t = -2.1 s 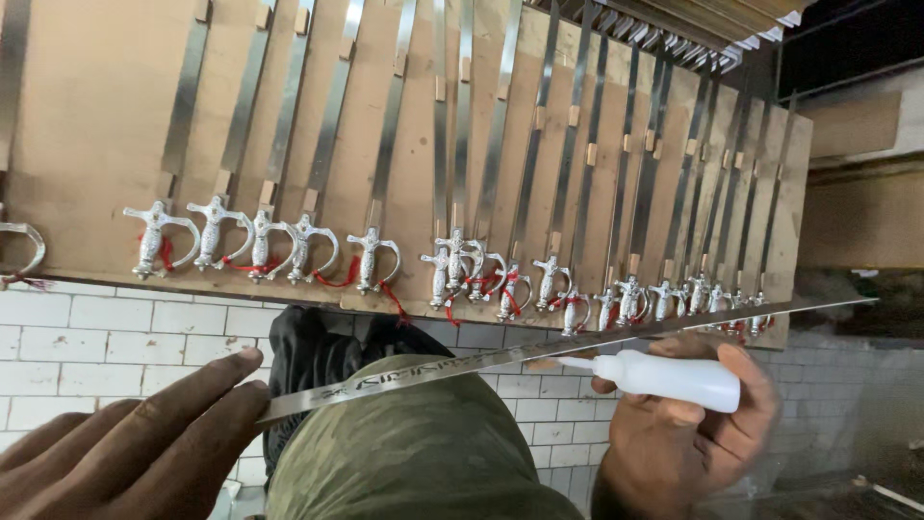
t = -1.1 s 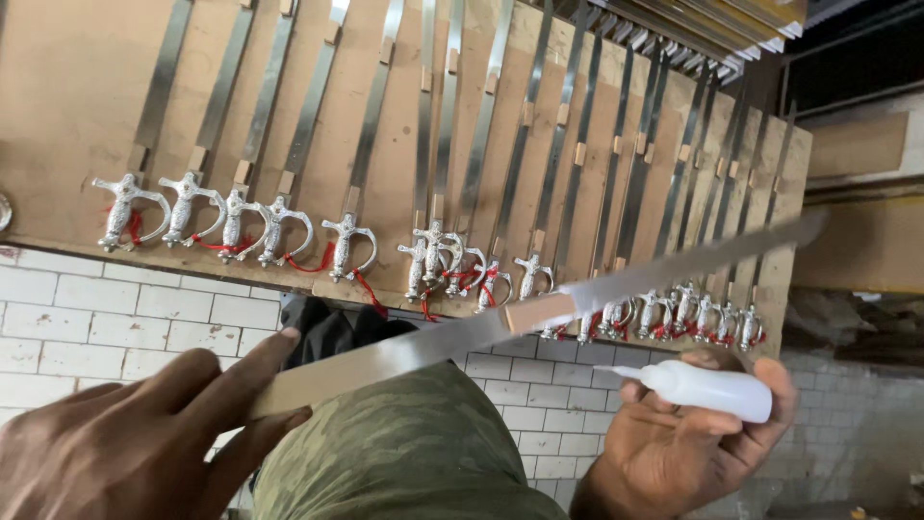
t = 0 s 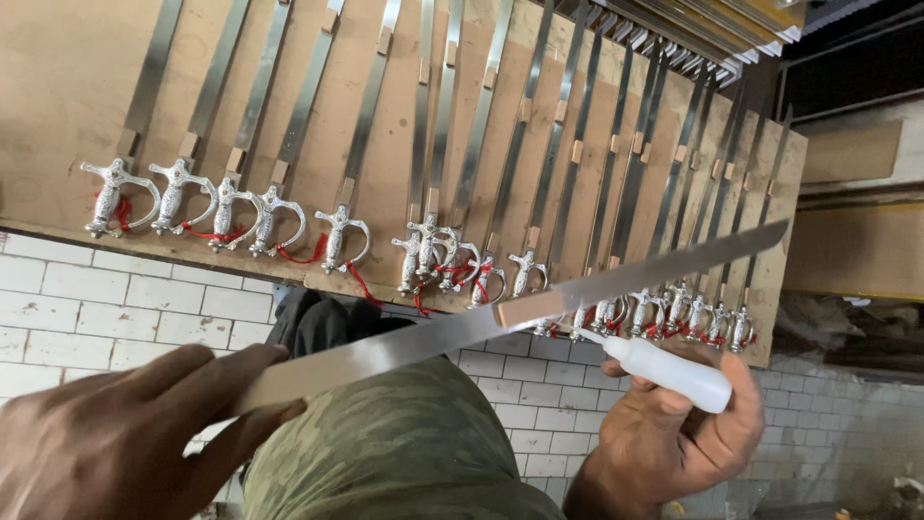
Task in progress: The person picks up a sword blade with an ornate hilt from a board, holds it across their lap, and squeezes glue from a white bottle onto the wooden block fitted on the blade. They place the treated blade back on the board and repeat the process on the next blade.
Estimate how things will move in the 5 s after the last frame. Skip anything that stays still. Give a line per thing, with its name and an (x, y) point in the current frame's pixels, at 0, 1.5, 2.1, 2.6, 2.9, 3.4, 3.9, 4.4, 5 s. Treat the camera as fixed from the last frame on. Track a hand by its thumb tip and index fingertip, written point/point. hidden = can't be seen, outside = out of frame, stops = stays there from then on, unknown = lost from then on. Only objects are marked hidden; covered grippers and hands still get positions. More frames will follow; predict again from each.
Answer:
white glue bottle: (668, 371) (523, 322) (660, 268) (670, 264) (654, 282) (663, 368) (566, 398) (504, 397) (599, 357)
sword with ornate silver hilt: (296, 378) (362, 382) (353, 403) (378, 260) (385, 125) (622, 218) (607, 247) (607, 267) (631, 238)
left hand: (275, 418)/(266, 352) (335, 420)/(317, 435) (325, 444)/(340, 435) (332, 334)/(334, 334) (386, 181)/(403, 160) (412, 466)/(429, 416) (385, 459)/(403, 404) (374, 457)/(396, 402) (390, 464)/(406, 396)
right hand: (677, 401)/(724, 363) (504, 334)/(539, 349) (661, 291)/(710, 253) (681, 288)/(706, 255) (671, 313)/(692, 275) (689, 405)/(706, 338) (580, 436)/(625, 354) (514, 429)/(559, 355) (611, 399)/(659, 329)

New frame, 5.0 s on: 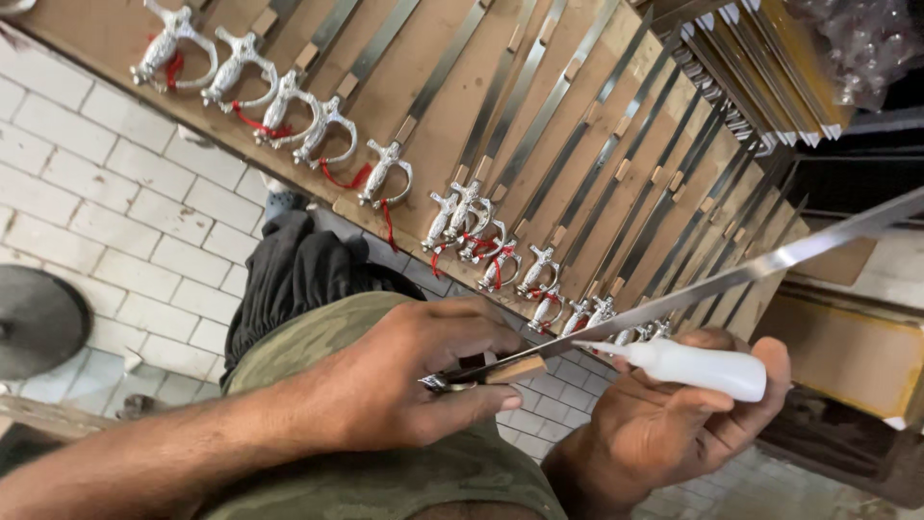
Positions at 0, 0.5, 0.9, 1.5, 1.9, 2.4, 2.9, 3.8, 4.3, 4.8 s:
white glue bottle: (699, 367) (668, 414) (674, 399) (672, 389) (650, 314) (551, 293) (488, 252) (560, 341) (600, 441) (617, 465)
sword with ornate silver hilt: (751, 270) (753, 246) (748, 182) (708, 190) (455, 37) outside outside stops
sword with ornate silver hilt: outside outside outside outside outside outside hidden (181, 38) (265, 272) (278, 308)
left hand: (503, 407)/(524, 350) (506, 440)/(519, 364) (510, 434)/(532, 336) (501, 404)/(523, 328) (391, 160)/(386, 117) outside outside (138, 44)/(150, 24) (260, 315)/(276, 254) (265, 367)/(287, 281)
right hand: (715, 408)/(760, 359) (692, 427)/(754, 412) (687, 435)/(742, 389) (686, 413)/(760, 388) (663, 348)/(686, 318) (565, 287)/(591, 286) (489, 245)/(528, 254) (567, 376)/(624, 345) (605, 476)/(664, 454) (626, 489)/(684, 482)

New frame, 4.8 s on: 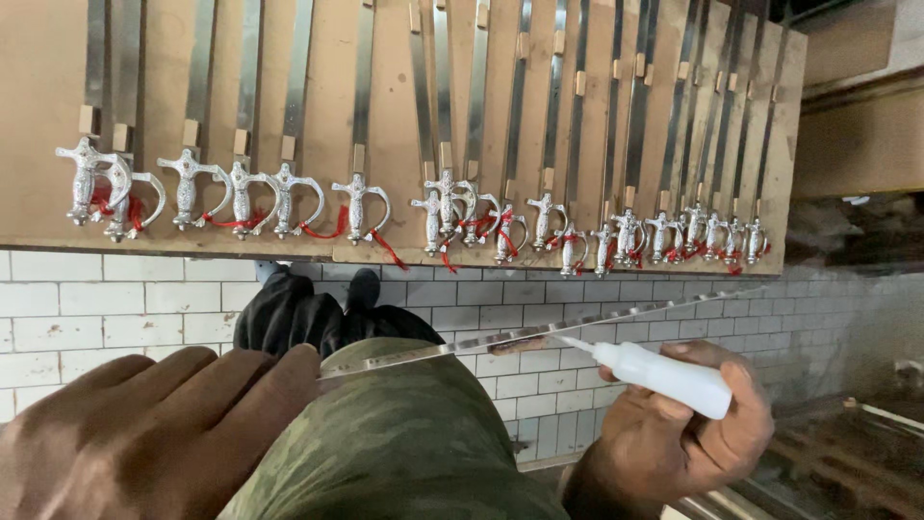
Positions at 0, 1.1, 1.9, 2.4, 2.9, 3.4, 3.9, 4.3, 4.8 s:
white glue bottle: (667, 377) (616, 354) (600, 296) (576, 310) (528, 338) (274, 325) (333, 296) (442, 266) (326, 340)
sword with ornate silver hilt: (310, 377) (309, 369) (281, 239) (90, 104) outside (322, 63) (372, 48) outside outside
left hand: (311, 438)/(297, 356) (338, 396)/(289, 389) (284, 276)/(265, 238) (213, 136)/(233, 87) (152, 456)/(205, 327) outside/(3, 349) outside/(7, 348) outside/(13, 390) (50, 415)/(215, 314)
right hand: (683, 396)/(738, 365) (630, 384)/(670, 340) (639, 300)/(675, 284) unknown

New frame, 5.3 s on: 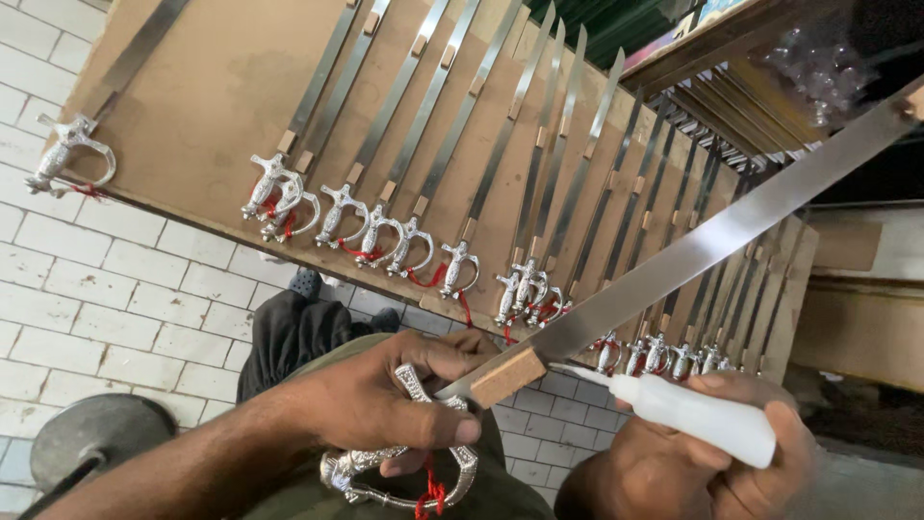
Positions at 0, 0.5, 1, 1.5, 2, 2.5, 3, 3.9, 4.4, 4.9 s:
white glue bottle: (697, 416) (672, 458) (688, 364) (584, 311) (525, 344) (543, 354) (660, 448) outside outside outside
sword with ornate silver hilt: (722, 234) (732, 282) (654, 158) (265, 38) (259, 71) stops
sword with ornate silver hilt: (141, 46) (141, 46) (141, 46) (141, 46) outside outside (294, 335) (397, 505) (416, 492) (421, 498)
left hand: (472, 438)/(494, 424) (466, 460)/(515, 414) (449, 372)/(470, 346) (230, 131)/(227, 107) outside outside (346, 353)/(329, 332) outside/(465, 468) (479, 510)/(475, 438) (484, 519)/(487, 440)
right hand: (714, 429)/(774, 406) (723, 448)/(763, 430) (708, 389)/(729, 359) (591, 331)/(609, 313) (530, 358)/(546, 347) (552, 381)/(571, 361) (675, 483)/(707, 442) outside/(763, 487) outside outside

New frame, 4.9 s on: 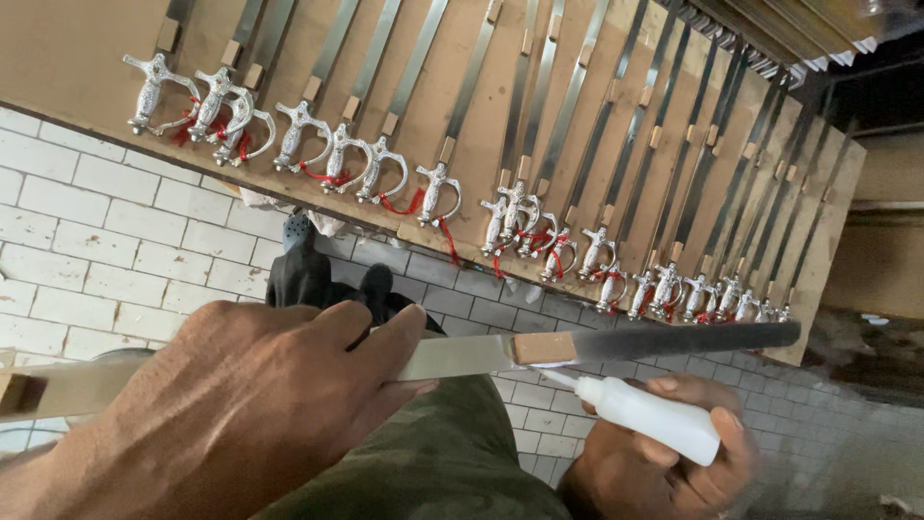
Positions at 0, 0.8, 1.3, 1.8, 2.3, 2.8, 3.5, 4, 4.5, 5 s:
white glue bottle: (653, 416) (678, 423) (599, 432) (550, 399) (648, 386) (685, 393) (673, 413) (607, 407) (627, 401) (725, 413)
sword with ornate silver hilt: (296, 368) (305, 358) (330, 339) (342, 330) (265, 80) (429, 130) (724, 288) (695, 270) (699, 279) (756, 291)
left hand: (388, 401)/(402, 317) (395, 383)/(406, 306) (397, 345)/(410, 271) (414, 337)/(438, 252) (349, 74)/(308, 102) (470, 157)/(463, 151) (454, 439)/(486, 376) (433, 418)/(459, 376) (435, 419)/(462, 364) (475, 450)/(491, 347)
right hand: (658, 450)/(713, 426) (710, 423)/(775, 436) (618, 446)/(660, 404) (557, 436)/(589, 390) (639, 404)/(707, 400) (687, 427)/(733, 407) (696, 451)/(748, 391) (618, 443)/(677, 388) (638, 433)/(713, 389) (745, 455)/(811, 396)

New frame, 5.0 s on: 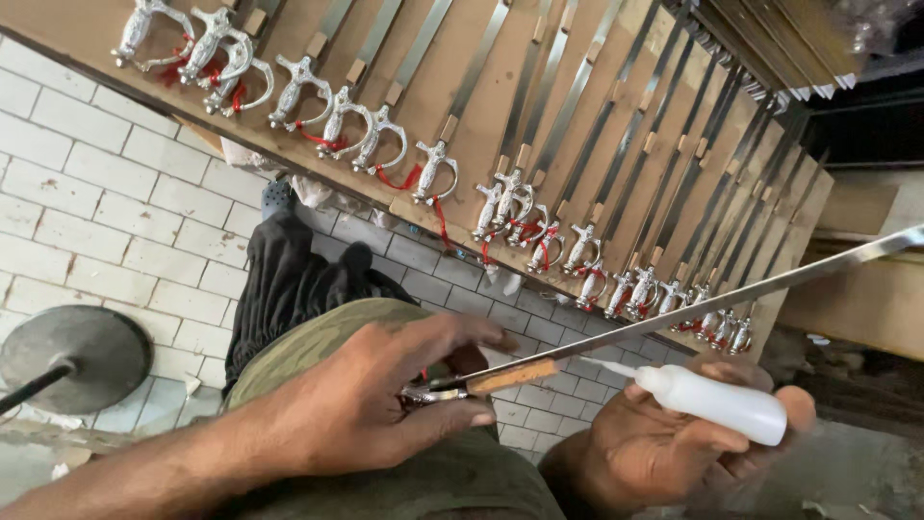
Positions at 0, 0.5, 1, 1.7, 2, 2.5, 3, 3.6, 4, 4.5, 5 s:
white glue bottle: (713, 403) (691, 414) (706, 394) (651, 372) (683, 352) (662, 276) (565, 214) (381, 33) outside outside outside
sword with ornate silver hilt: (751, 292) (759, 273) (752, 196) (714, 160) (709, 152) outside outside outside outside stops
left hand: (477, 423)/(499, 324) (487, 442)/(505, 296) (496, 410)/(522, 296) (495, 365)/(521, 272) (480, 361)/(509, 262) (266, 165)/(267, 84) outside outside outside outside outside
right hand: (732, 442)/(792, 392) (711, 448)/(770, 417) (715, 430)/(772, 391) (664, 398)/(729, 367) (693, 385)/(775, 356) (671, 300)/(690, 274) (580, 239)/(584, 210) (373, 45)/(383, 33) outside outside outside

